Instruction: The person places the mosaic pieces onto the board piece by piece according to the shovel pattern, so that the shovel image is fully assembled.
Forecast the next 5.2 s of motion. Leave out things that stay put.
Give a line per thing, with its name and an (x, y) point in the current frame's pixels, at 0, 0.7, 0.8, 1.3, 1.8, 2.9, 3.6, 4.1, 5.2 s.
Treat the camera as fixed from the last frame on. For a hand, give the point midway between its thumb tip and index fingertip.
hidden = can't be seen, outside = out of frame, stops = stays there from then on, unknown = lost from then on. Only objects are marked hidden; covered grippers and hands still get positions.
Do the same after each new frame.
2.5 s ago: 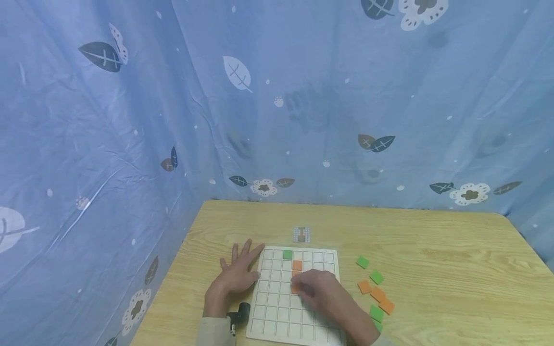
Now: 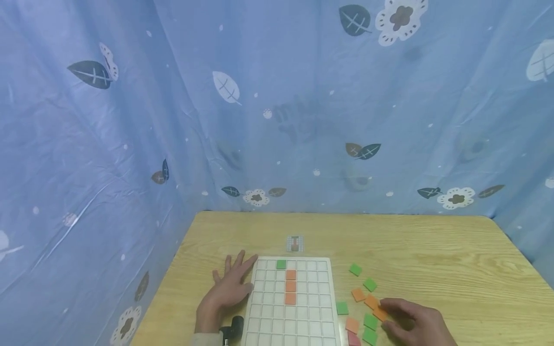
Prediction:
orange square tile: (381, 313) (382, 313) (383, 313) (389, 308) (376, 300) (302, 296) (290, 308) stops
right hand: (382, 318) (385, 317) (386, 316) (392, 311) (380, 301) (307, 299) (293, 309) (292, 312) (313, 295)

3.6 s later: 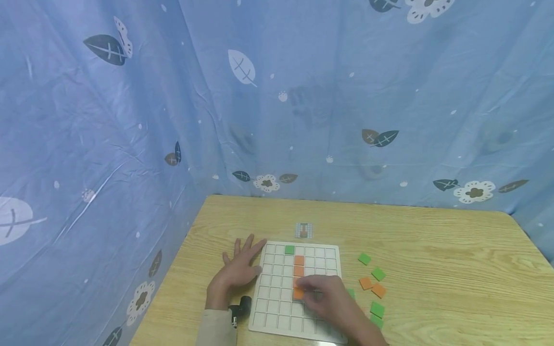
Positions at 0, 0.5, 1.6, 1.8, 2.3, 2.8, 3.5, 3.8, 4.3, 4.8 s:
right hand: (301, 294) (300, 297) (321, 282) (338, 273) (383, 271) (388, 284) (382, 291) (381, 294) (383, 293) (386, 292)

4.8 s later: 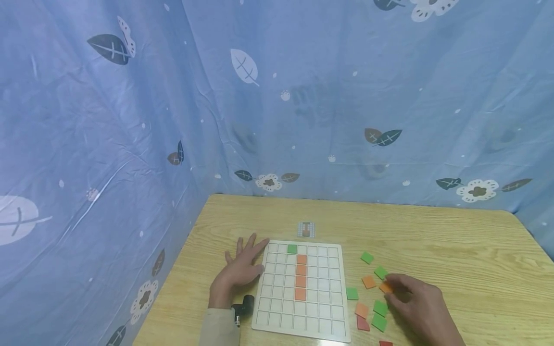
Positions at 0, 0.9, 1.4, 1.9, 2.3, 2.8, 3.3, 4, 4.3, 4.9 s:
orange square tile: (385, 287) (370, 265) (355, 264) (332, 275) (322, 283) (314, 292) stops
right hand: (388, 291) (375, 267) (359, 266) (336, 277) (326, 285) (316, 294) (314, 295) (316, 292) (333, 279) (378, 260)

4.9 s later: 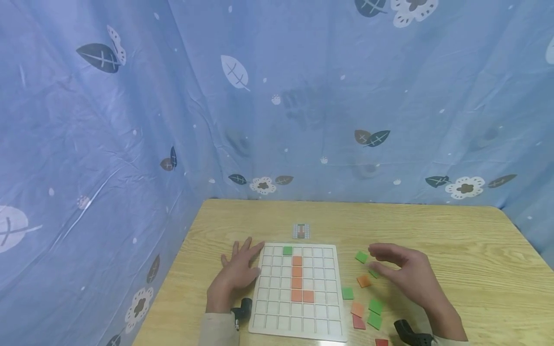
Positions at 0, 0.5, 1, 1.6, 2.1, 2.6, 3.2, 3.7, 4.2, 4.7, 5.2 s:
orange square tile: (364, 281) (364, 281) (364, 281) (364, 281) (363, 280) (362, 280) (364, 280) (363, 280) (363, 280) (361, 276) (360, 268)
right hand: (371, 258) (373, 262) (371, 273) (365, 278) (363, 280) (361, 282) (367, 281) (366, 279) (366, 281) (365, 278) (365, 270)

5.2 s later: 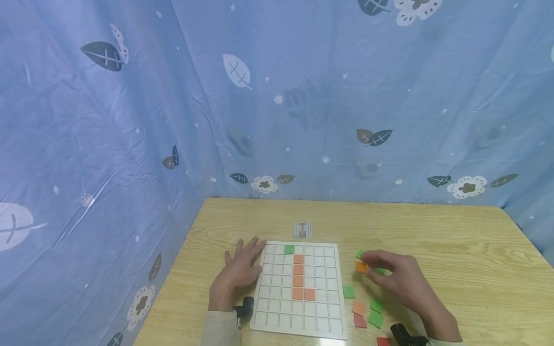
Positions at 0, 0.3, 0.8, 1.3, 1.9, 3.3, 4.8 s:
orange square tile: (362, 267) (358, 265) (340, 267) (310, 282) (298, 301) (297, 306) (297, 307)
right hand: (366, 269) (363, 267) (344, 270) (315, 285) (299, 303) (298, 308) (359, 298)

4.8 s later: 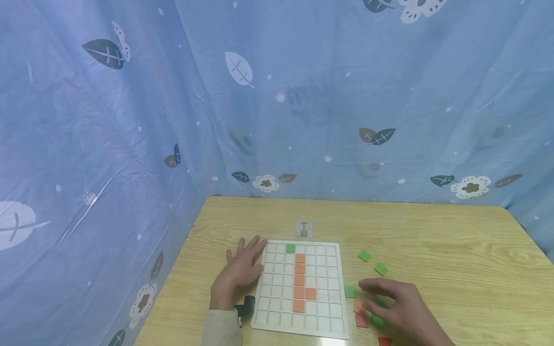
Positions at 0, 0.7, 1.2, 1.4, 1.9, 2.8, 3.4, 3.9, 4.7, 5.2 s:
orange square tile: (359, 307) (359, 307) (357, 304) (358, 302) (355, 293) (308, 274) (290, 286) (287, 291) stops
right hand: (361, 298) (358, 314) (359, 312) (360, 310) (357, 297) (312, 277) (291, 289) (289, 294) stops

